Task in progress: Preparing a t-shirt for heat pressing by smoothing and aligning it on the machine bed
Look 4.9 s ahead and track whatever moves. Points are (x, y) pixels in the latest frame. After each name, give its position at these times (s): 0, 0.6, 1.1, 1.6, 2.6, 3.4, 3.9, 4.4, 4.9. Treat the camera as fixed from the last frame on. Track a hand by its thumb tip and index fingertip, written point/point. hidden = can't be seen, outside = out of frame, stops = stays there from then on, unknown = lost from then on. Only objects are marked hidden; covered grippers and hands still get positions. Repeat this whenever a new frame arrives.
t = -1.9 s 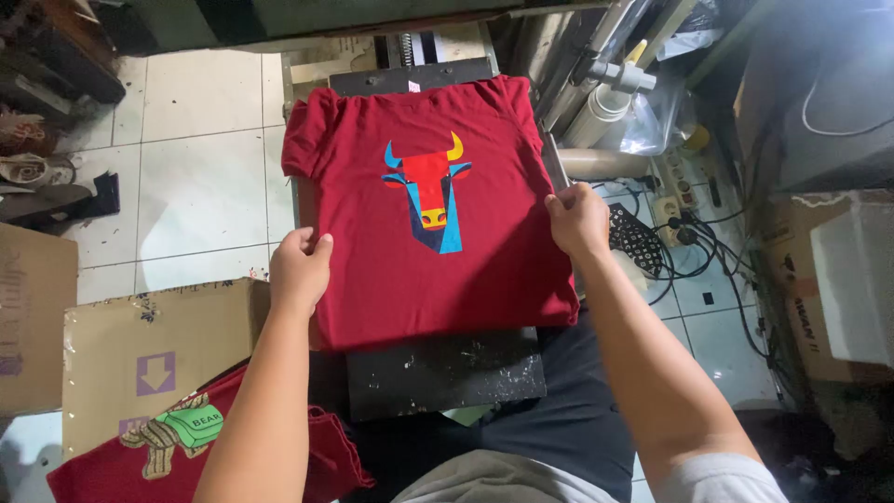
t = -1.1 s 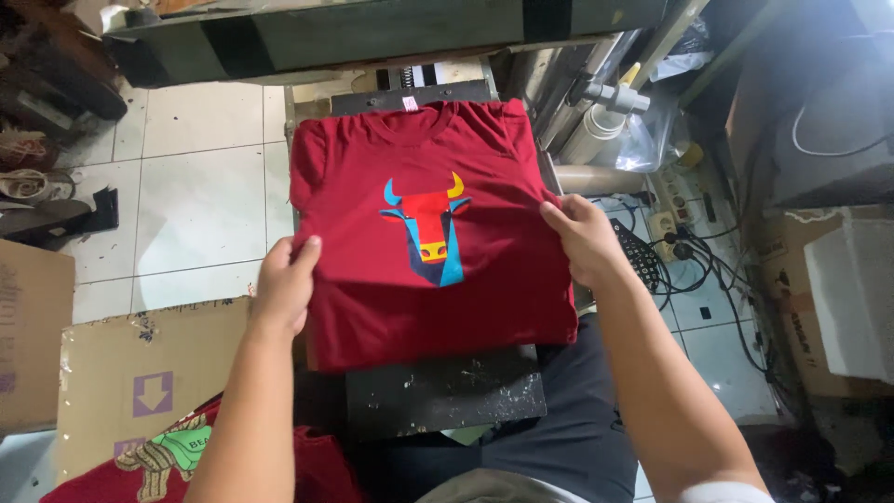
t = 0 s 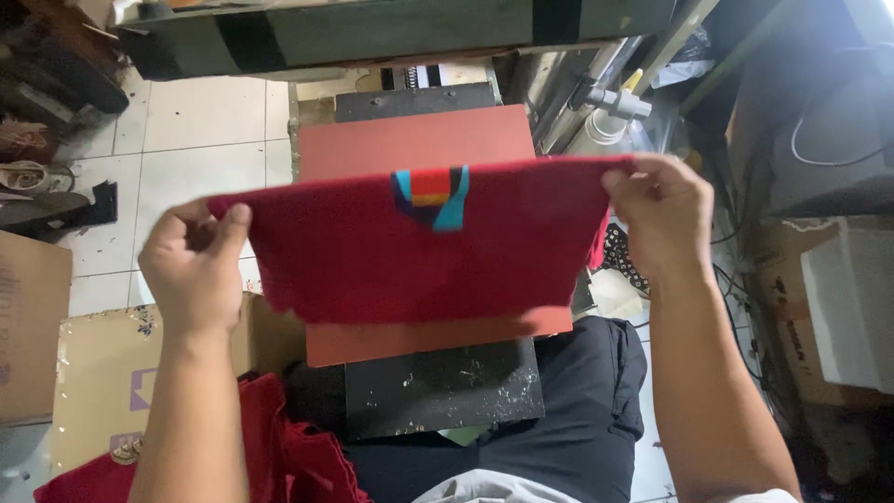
red t-shirt with bull print: (430, 235) (439, 269) (436, 292) stops
left hand: (242, 208)/(226, 209) (312, 351)/(324, 339) (315, 382)/(323, 375) (396, 328)/(388, 323) (423, 250)/(426, 228) (424, 253)/(427, 248) (424, 256)/(425, 251) (414, 256)/(417, 252) (425, 256)/(420, 234)
right hand: (609, 177)/(620, 166) (578, 312)/(562, 302) (590, 346)/(568, 341) (501, 292)/(504, 284) (439, 269)/(432, 251) (443, 273)/(435, 252) (443, 272)/(436, 252) (438, 258)/(439, 230) (437, 236)/(437, 228)

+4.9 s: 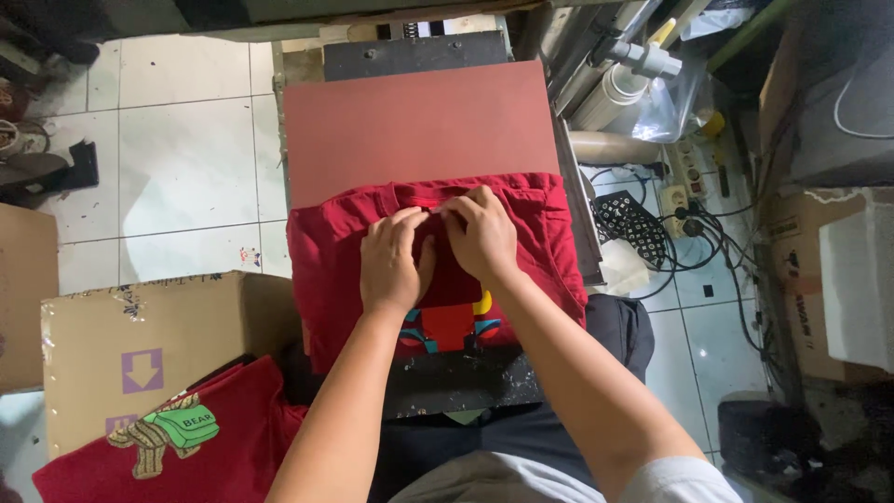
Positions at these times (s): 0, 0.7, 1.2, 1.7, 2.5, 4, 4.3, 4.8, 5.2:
left hand: (430, 240)/(426, 217) (431, 239)/(431, 210) (423, 245)/(429, 210) (439, 251)/(431, 252) (437, 242)/(437, 237) (369, 212)/(361, 199) (428, 250)/(415, 213) (413, 301)/(396, 255) (432, 280)/(425, 247)
right hand: (444, 218)/(444, 209) (452, 226)/(455, 194) (451, 208)/(450, 199) (459, 235)/(447, 215) (462, 264)/(445, 239) (513, 199)/(522, 195) (456, 261)/(455, 226) (473, 292)/(485, 243) (471, 285)/(467, 260)

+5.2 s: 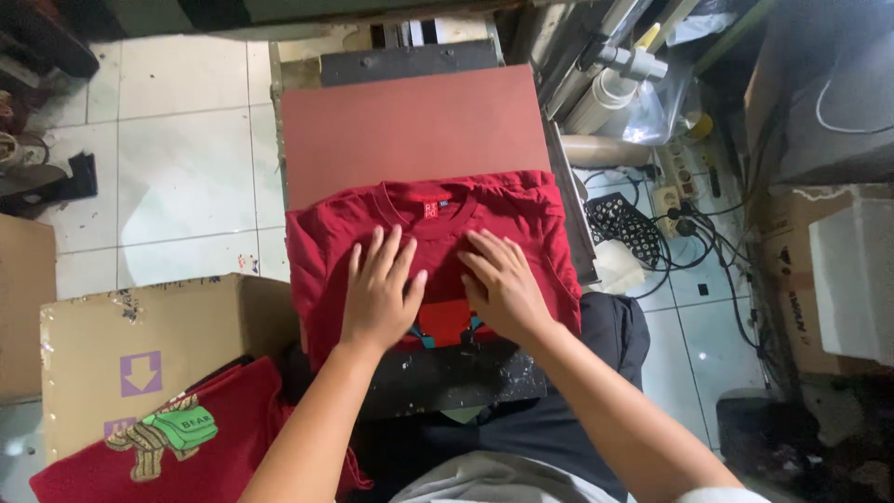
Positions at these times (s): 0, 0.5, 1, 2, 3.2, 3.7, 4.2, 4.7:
left hand: (426, 274)/(417, 242) (416, 254)/(425, 211) (420, 254)/(423, 227) (422, 254)/(423, 229) (418, 315)/(408, 273) (393, 311)/(375, 271) (396, 293)/(377, 265) (413, 301)/(396, 259)
right hand: (463, 278)/(459, 254) (452, 241)/(445, 212) (454, 256)/(437, 232) (456, 258)/(437, 229) (473, 301)/(474, 254) (489, 304)/(496, 261) (479, 275)/(496, 245) (456, 319)/(463, 269)

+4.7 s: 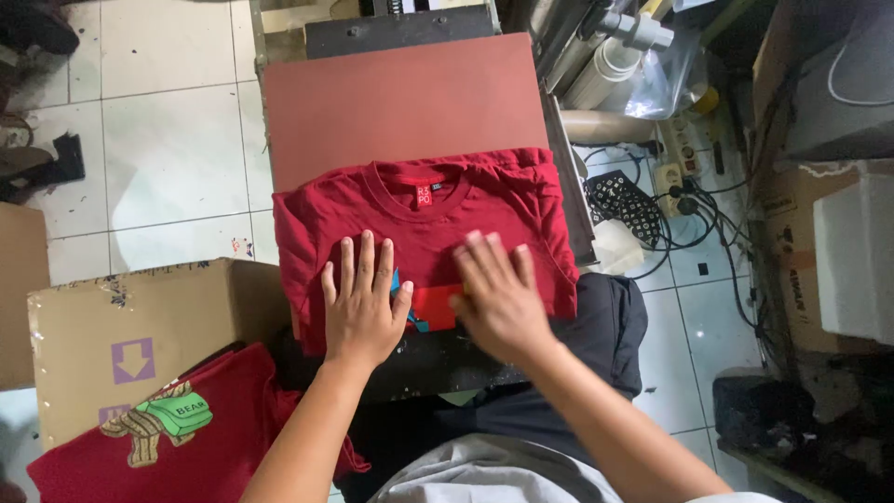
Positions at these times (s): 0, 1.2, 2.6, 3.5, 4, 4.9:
left hand: (408, 284)/(389, 241) (426, 220)/(415, 184) (411, 263)/(394, 218) (417, 290)/(386, 248) (411, 248)/(401, 226) (411, 225)/(423, 189)
right hand: (453, 302)/(460, 251) (454, 235)/(454, 217) (466, 264)/(476, 214) (454, 297)/(471, 244) (433, 227)/(428, 212) (438, 250)/(432, 218)

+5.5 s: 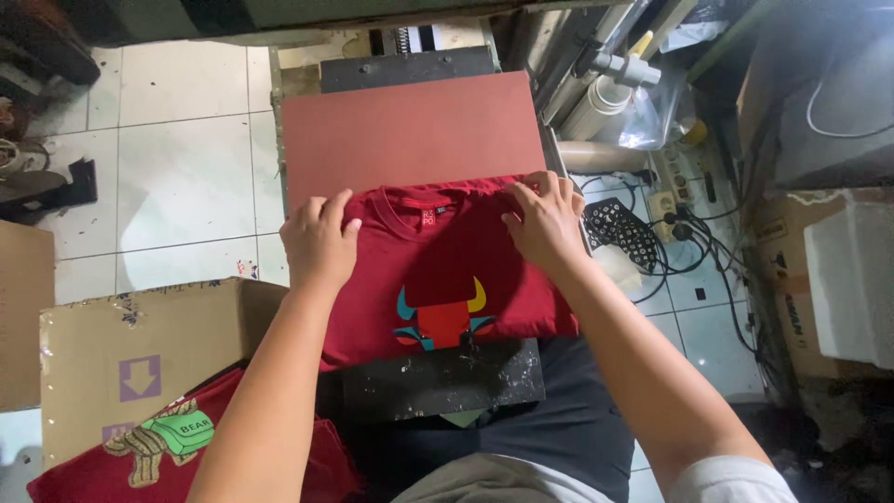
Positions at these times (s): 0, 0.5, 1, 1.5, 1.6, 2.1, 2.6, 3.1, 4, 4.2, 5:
red t-shirt with bull print: (439, 271) (437, 278) (436, 280) (439, 250) (436, 252) (435, 251) (436, 255) (439, 257) (441, 259) (439, 261) (440, 276)
left hand: (357, 220)/(347, 195) (345, 227)/(339, 224) (354, 290)/(341, 271) (338, 263)/(316, 256) (346, 304)/(314, 292) (293, 296)/(285, 298) (424, 325)/(414, 305) (434, 299)/(434, 299) (442, 325)/(441, 319) (441, 328)/(439, 324) (424, 325)/(427, 312)
right hand: (506, 222)/(512, 192) (514, 227)/(520, 211) (527, 264)/(532, 246) (536, 240)/(547, 227) (536, 276)/(556, 262) (576, 246)/(589, 245) (471, 339)/(471, 297) (460, 318)/(467, 291) (458, 331)/(461, 309) (468, 313)/(476, 317) (493, 288)/(497, 281)

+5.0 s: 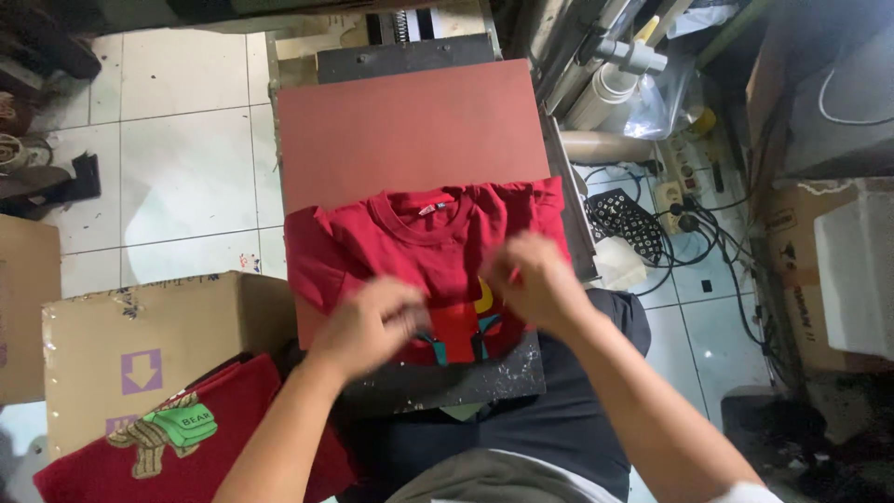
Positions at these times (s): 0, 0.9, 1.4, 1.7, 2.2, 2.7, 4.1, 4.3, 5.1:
red t-shirt with bull print: (439, 268) (440, 289) (432, 205) (430, 209) (433, 209) (432, 221) (416, 199) (417, 203) (417, 220)
left hand: (422, 318)/(425, 304) (328, 326)/(335, 307) (288, 180)/(219, 134) (368, 288)/(331, 275) (387, 280)/(350, 265) (331, 265)/(332, 269) (324, 254)/(315, 248) (322, 274)/(322, 271) (324, 271)/(321, 275)
right hand: (492, 280)/(496, 274) (553, 270)/(580, 258) (542, 163)/(567, 115) (515, 278)/(541, 254) (522, 235)/(534, 227) (511, 248)/(518, 237) (526, 239)/(527, 233) (529, 259)/(531, 253) (511, 252)/(523, 244)

